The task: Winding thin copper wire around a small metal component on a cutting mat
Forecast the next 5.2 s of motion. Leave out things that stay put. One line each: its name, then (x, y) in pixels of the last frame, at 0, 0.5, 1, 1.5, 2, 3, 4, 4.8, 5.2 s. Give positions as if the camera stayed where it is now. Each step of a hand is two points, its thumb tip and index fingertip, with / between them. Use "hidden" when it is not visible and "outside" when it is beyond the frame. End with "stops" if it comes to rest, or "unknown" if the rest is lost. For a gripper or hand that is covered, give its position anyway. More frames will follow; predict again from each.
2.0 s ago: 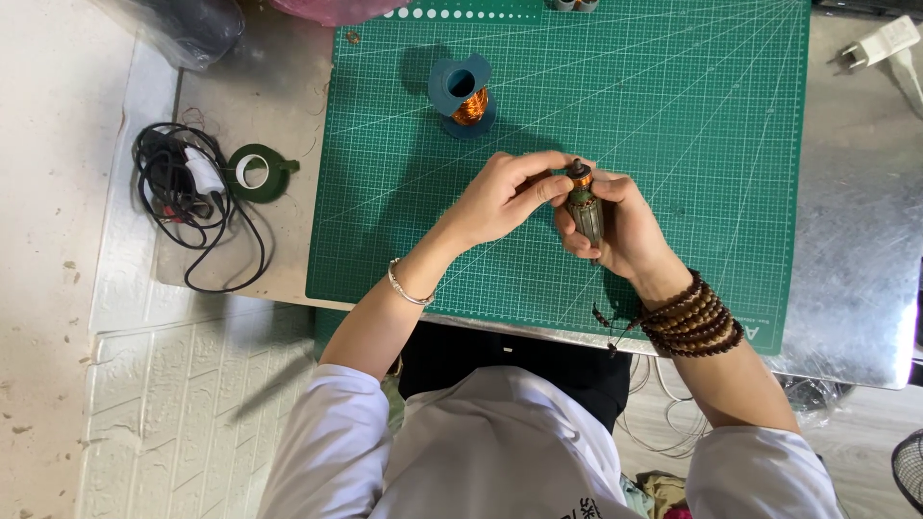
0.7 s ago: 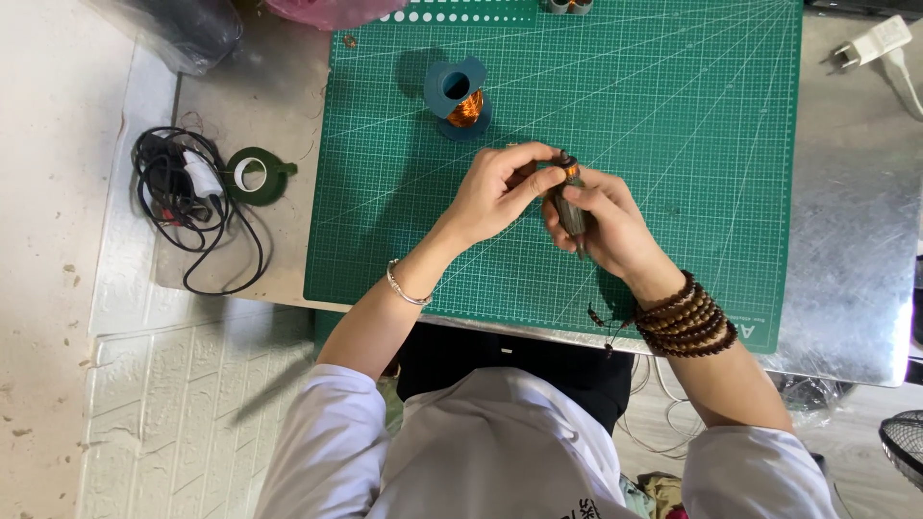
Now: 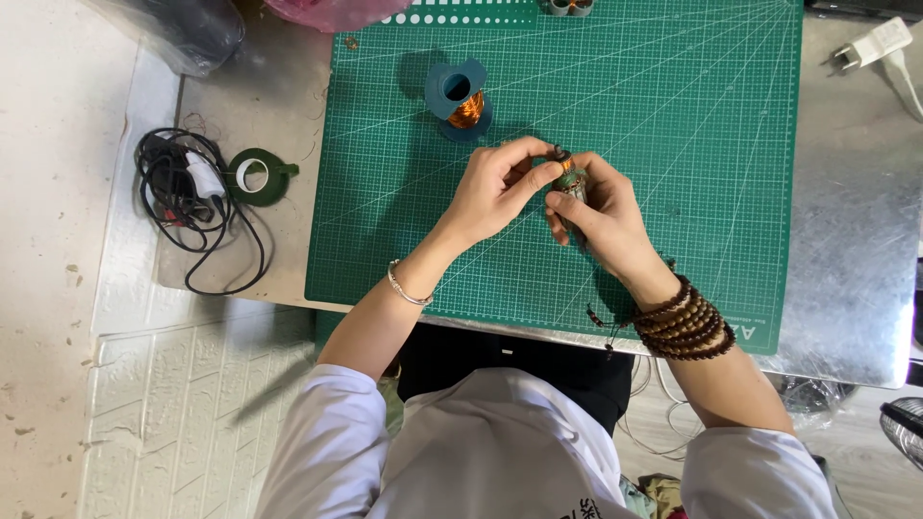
right hand: (551, 199)/(547, 182) (553, 196)/(556, 170) (551, 195)/(567, 167) (553, 193)/(565, 172) (560, 190)/(562, 177) stops

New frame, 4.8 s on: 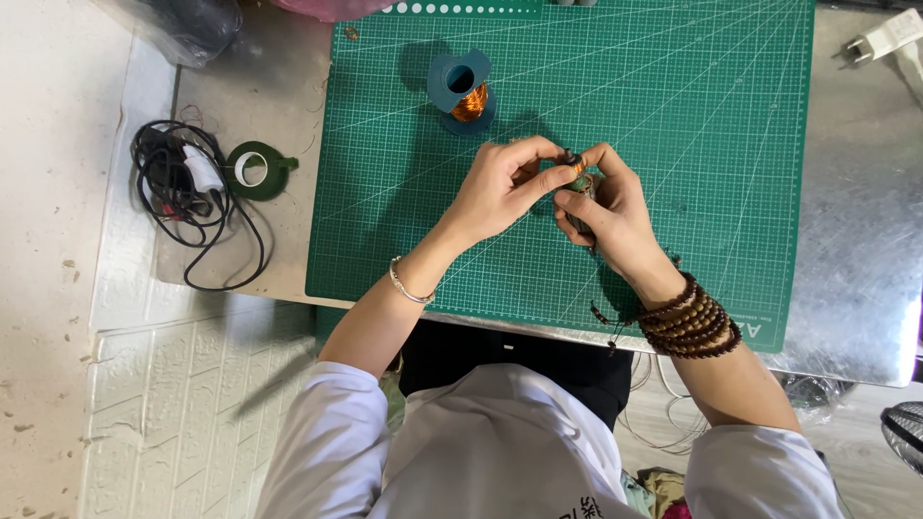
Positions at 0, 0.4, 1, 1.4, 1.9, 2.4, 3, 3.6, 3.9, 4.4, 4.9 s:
left hand: (575, 169)/(573, 166) (574, 169)/(573, 165) (570, 165)/(579, 159) (573, 170)/(580, 164) (577, 179)/(590, 179) (570, 160)/(574, 155) (570, 160)/(573, 156) (572, 162)/(574, 160) (573, 162)/(577, 161) (573, 161)/(577, 160) (573, 165)/(586, 154)
right hand: (560, 194)/(568, 177) (560, 193)/(567, 176) (568, 187)/(577, 172) (579, 190)/(582, 183) (585, 199)/(546, 177) (556, 187)/(566, 171) (565, 177)/(564, 175) (571, 177)/(569, 180) (576, 178)/(572, 182) (584, 178)/(571, 184) (595, 179)/(557, 185)

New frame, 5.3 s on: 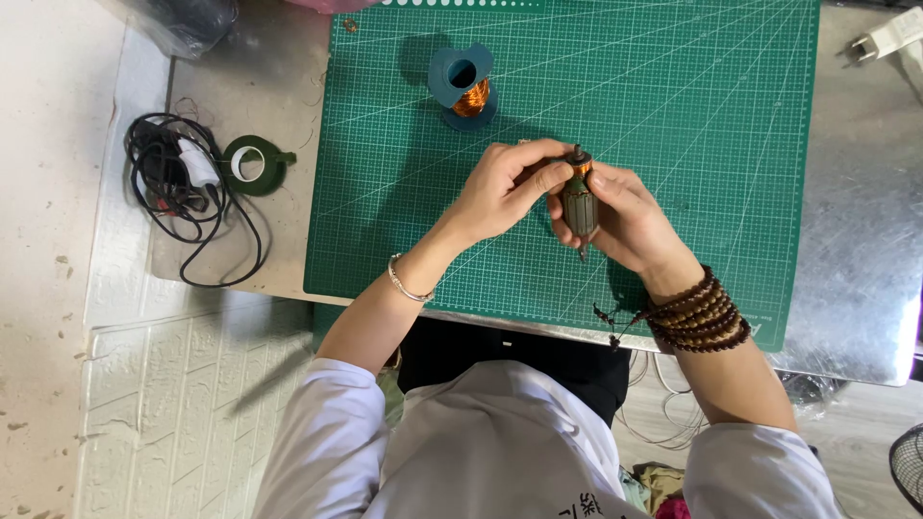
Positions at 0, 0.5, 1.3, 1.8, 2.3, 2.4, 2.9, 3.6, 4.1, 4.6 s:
right hand: (591, 175)/(549, 180) (588, 184)/(550, 165) (588, 184)/(548, 160) (589, 185)/(546, 160) (592, 186)/(546, 166) (594, 185)/(547, 166) (594, 183)/(548, 170) (595, 184)/(550, 171) (594, 182)/(551, 176) (596, 182)/(554, 181)

